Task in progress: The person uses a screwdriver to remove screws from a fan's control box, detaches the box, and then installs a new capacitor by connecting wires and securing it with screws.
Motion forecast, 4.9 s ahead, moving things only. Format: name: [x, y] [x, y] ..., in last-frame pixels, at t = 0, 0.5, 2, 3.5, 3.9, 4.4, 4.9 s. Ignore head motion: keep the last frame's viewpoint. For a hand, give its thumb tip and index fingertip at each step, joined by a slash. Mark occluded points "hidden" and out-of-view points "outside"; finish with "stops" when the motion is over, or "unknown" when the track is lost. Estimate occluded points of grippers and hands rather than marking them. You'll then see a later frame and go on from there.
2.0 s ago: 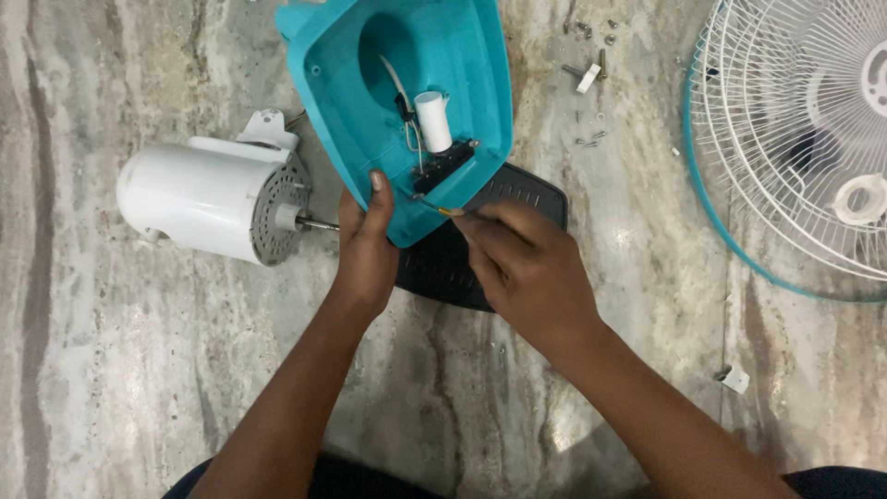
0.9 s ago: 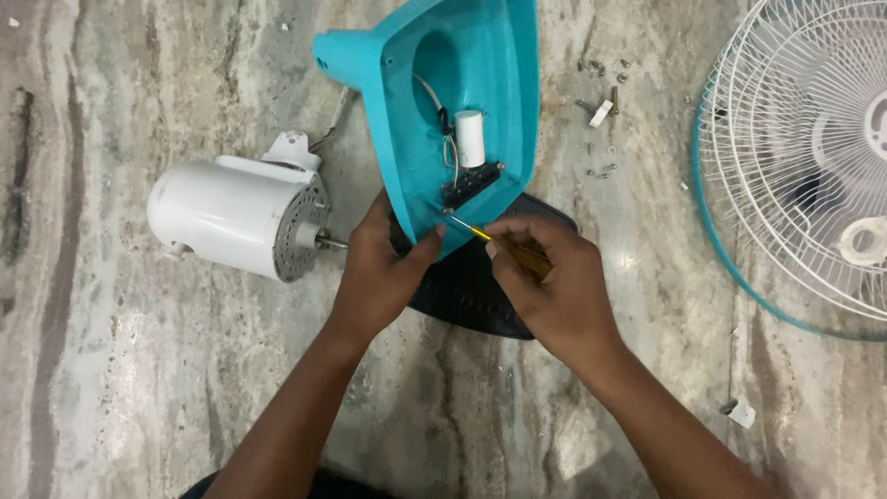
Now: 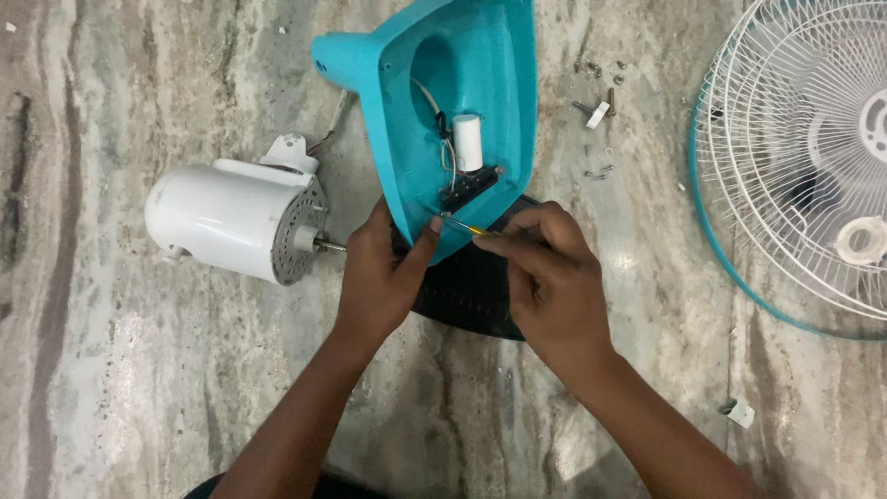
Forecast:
right hand: [511, 253]/[476, 236] [494, 257]/[486, 239] [489, 257]/[480, 237] [500, 259]/[477, 236] [492, 247]/[488, 239] [487, 258]/[483, 238] [492, 252]/[485, 238]

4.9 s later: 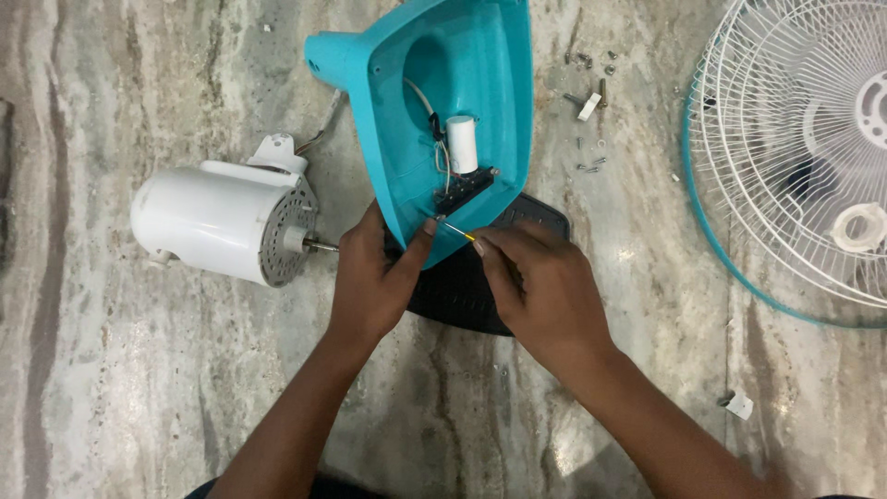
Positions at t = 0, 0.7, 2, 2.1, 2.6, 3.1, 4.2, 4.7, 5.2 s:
right hand: [482, 248]/[476, 234] [467, 265]/[472, 244] [483, 253]/[474, 233] [480, 256]/[473, 231] [472, 260]/[473, 228] [481, 260]/[470, 230] stops

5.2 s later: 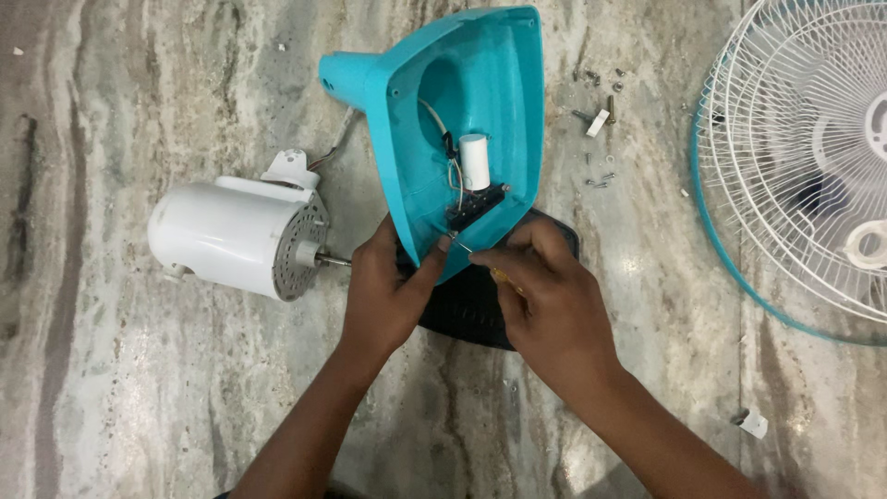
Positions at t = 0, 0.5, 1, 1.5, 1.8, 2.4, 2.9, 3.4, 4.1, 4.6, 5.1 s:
teal plastic fan base housing: [455, 137] [454, 139] [455, 139] [455, 139] [452, 142] [449, 141] [429, 125] [427, 119] [438, 110] [432, 109] [416, 106]
yellow-handled screwdriver: [485, 263] [486, 263] [489, 263] [492, 262] [496, 267] [509, 251] [591, 208] [573, 215] [541, 224] [504, 195] [479, 204]
left hand: [444, 241]/[433, 228] [442, 245]/[433, 229] [443, 249]/[434, 227] [445, 252]/[429, 219] [450, 253]/[426, 215] [449, 248]/[426, 214] [432, 227]/[398, 206] [419, 226]/[385, 204] [417, 230]/[384, 191] [419, 219]/[382, 184] [412, 214]/[374, 187]
right hand: [494, 283]/[476, 256] [491, 277]/[483, 251] [491, 279]/[479, 251] [502, 280]/[479, 249] [493, 279]/[479, 245] [504, 265]/[496, 229] [578, 211]/[571, 206] [562, 228]/[562, 185] [532, 230]/[532, 221] [493, 204]/[494, 187] [493, 208]/[492, 204]

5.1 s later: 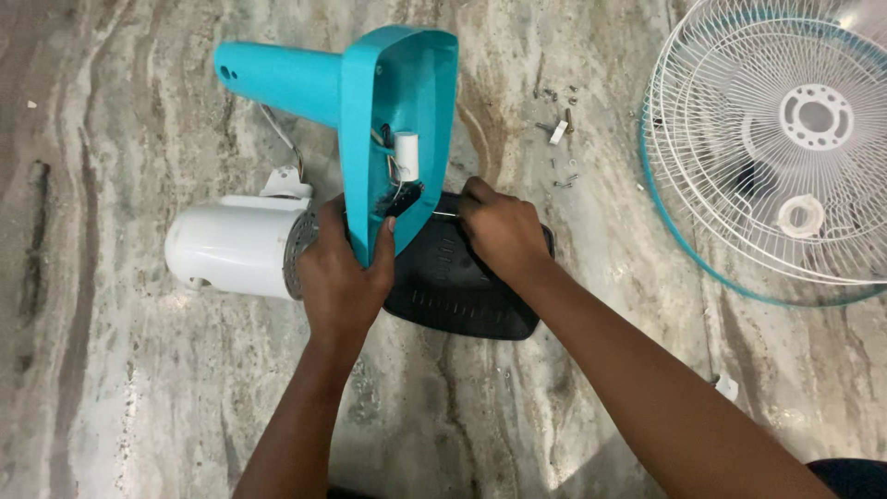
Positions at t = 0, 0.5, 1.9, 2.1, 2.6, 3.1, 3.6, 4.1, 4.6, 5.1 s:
teal plastic fan base housing: [387, 128] [379, 135] [391, 127] [395, 131] [371, 125] [390, 137] [391, 153] [390, 158] [406, 169] [410, 163]
yellow-handled screwdriver: [455, 216] [503, 144] [535, 59] [553, 82] [554, 223] [529, 230] [528, 228] [528, 232] [528, 238] [518, 233]
small metal screw: [452, 176] [452, 176] [452, 176] [452, 176] [452, 176] [476, 183] [478, 193] [478, 195] [479, 209] [478, 206]
left hand: [389, 219]/[355, 197] [387, 218]/[352, 204] [397, 209]/[365, 190] [397, 211]/[365, 188] [333, 216]/[349, 190] [398, 228]/[391, 219] [397, 242]/[387, 233] [397, 241]/[387, 232] [406, 244]/[392, 223] [405, 242]/[392, 226]
right hand: [467, 219]/[466, 216] [492, 158]/[491, 148] [521, 89]/[517, 83] [535, 106]/[526, 94] [552, 252]/[539, 210] [521, 243]/[515, 218] [519, 238]/[511, 214] [520, 242]/[512, 216] [521, 245]/[511, 225] [524, 239]/[517, 226]

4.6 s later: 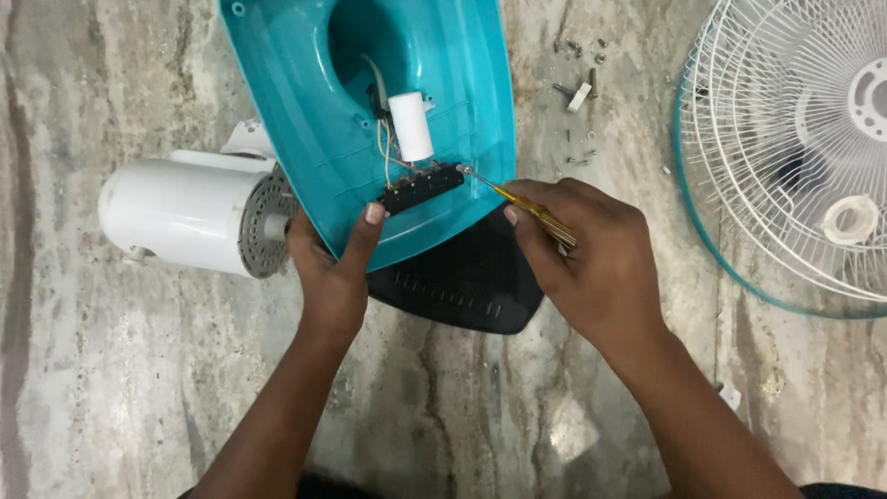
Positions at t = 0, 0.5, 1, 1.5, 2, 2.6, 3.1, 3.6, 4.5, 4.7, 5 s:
teal plastic fan base housing: [377, 111] [383, 104] [389, 104] [404, 110] [393, 101] [396, 105] [395, 107] [402, 108] [411, 118] [418, 123] [418, 124]
yellow-handled screwdriver: [525, 207] [514, 198] [516, 198] [506, 200] [501, 190] [504, 201] [494, 191] [503, 199] [498, 205] stops
small metal screw: [463, 169] [464, 168] [465, 171] [465, 182] [462, 174] [462, 177] [461, 176] [464, 178] [461, 187] stops
left hand: [376, 207]/[362, 180] [375, 205]/[362, 183] [375, 205]/[364, 182] [385, 210]/[369, 190] [374, 202]/[359, 181] [376, 202]/[362, 180] [376, 201]/[360, 179] [381, 204]/[366, 181] [388, 209]/[369, 174] [395, 212]/[378, 188] [395, 211]/[377, 187]
right hand: [517, 215]/[506, 188] [521, 207]/[514, 190] [519, 208]/[510, 186] [513, 218]/[503, 190] [533, 209]/[503, 184] [511, 216]/[501, 191] [504, 207]/[502, 196] [507, 211]/[499, 190] [498, 219]/[496, 197] [491, 223]/[492, 204] [500, 221]/[496, 198]

